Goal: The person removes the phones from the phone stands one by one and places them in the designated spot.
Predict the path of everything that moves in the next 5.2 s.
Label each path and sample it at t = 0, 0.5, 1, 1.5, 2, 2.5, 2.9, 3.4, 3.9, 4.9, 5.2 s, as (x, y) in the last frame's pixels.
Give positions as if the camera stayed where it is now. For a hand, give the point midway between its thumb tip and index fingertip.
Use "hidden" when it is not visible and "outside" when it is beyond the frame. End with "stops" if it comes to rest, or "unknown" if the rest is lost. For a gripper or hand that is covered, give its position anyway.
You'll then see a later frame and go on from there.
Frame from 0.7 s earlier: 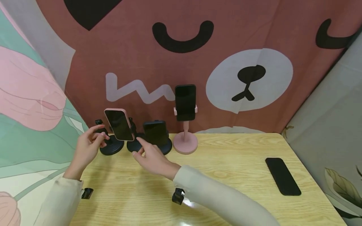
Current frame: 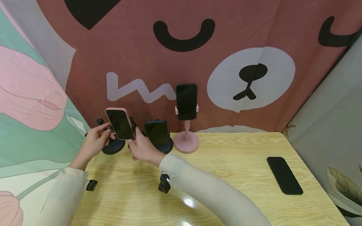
phone in pink case: (120, 124) (120, 124) (119, 128) (118, 130) (117, 133) (116, 139) (126, 146) (152, 151) (174, 152) (194, 151) (196, 152)
black clamp phone stand with round base: (135, 132) (134, 133) (132, 138) (130, 150) (129, 157) (134, 169) (142, 178) (160, 185) (180, 181) (193, 174) (194, 173)
left hand: (111, 125) (113, 126) (113, 129) (112, 131) (109, 135) (108, 144) (117, 152) (140, 157) (163, 156) (184, 155) (186, 155)
right hand: (133, 131) (133, 130) (133, 132) (131, 134) (131, 137) (132, 147) (144, 149) (167, 156) (188, 157) (208, 154) (209, 154)

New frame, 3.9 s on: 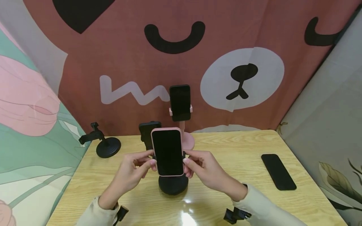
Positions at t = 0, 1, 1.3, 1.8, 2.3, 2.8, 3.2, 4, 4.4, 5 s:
phone in pink case: (168, 152) (189, 151) (191, 152) (193, 154) (193, 154) (193, 154) (187, 156) (182, 155) stops
black clamp phone stand with round base: (173, 180) (186, 173) (187, 172) (188, 173) (187, 173) (187, 173) (185, 172) stops
left hand: (157, 156) (178, 155) (181, 155) (184, 157) stops
right hand: (183, 157) (202, 154) (203, 154) (205, 156) (205, 156) (201, 143) (173, 146) (173, 148) (178, 145) (179, 144)

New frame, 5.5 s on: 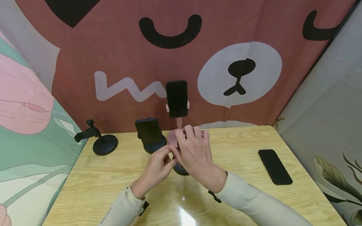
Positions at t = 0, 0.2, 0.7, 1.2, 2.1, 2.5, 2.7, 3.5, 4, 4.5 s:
phone in pink case: (179, 149) (179, 149) (179, 149) (180, 149) (182, 151) (182, 152) (180, 152) (181, 153) (190, 155) (204, 154)
black clamp phone stand with round base: (181, 169) (181, 169) (181, 169) (182, 169) (183, 169) (180, 169) (178, 168) (176, 167) (181, 163) (186, 159)
right hand: (176, 142) (176, 142) (177, 140) (177, 139) (180, 143) (179, 145) (177, 146) (175, 146) (186, 143) (198, 141)

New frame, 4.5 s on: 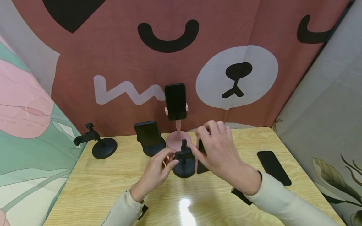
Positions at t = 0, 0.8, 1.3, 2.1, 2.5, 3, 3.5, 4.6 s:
phone in pink case: (202, 155) (216, 157) (220, 162) (221, 167) (221, 166) (222, 166) (224, 167) (228, 167)
black clamp phone stand with round base: (184, 161) (186, 161) (185, 161) (186, 160) (186, 162) (182, 164) (172, 168) (141, 164)
left hand: (180, 159) (180, 159) (181, 158) (183, 156) (181, 157) (173, 158) (160, 162) (117, 154)
right hand: (197, 142) (209, 146) (214, 152) (214, 156) (214, 156) (216, 155) (217, 156) (219, 155)

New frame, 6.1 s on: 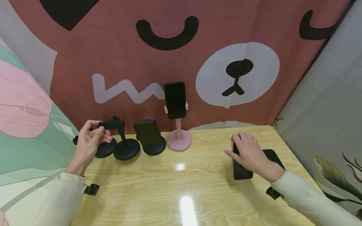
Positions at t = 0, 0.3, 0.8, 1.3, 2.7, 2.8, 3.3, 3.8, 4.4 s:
phone in pink case: (240, 163) (244, 163) (246, 163) (249, 164) (258, 168) stops
right hand: (231, 150) (234, 150) (237, 150) (238, 150) (243, 154) (244, 155) (242, 156) stops

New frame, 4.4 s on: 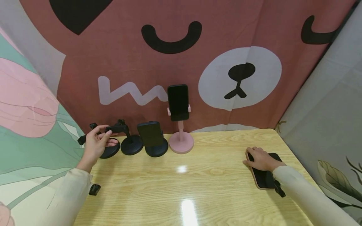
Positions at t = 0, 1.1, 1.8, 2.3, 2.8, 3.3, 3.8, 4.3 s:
left hand: (113, 129) (113, 129) (113, 129) (108, 133) (109, 138) (114, 141) (120, 142) (126, 142)
right hand: (247, 161) (245, 160) (247, 161) (245, 158) (239, 151) (232, 151) (223, 152) (211, 152)

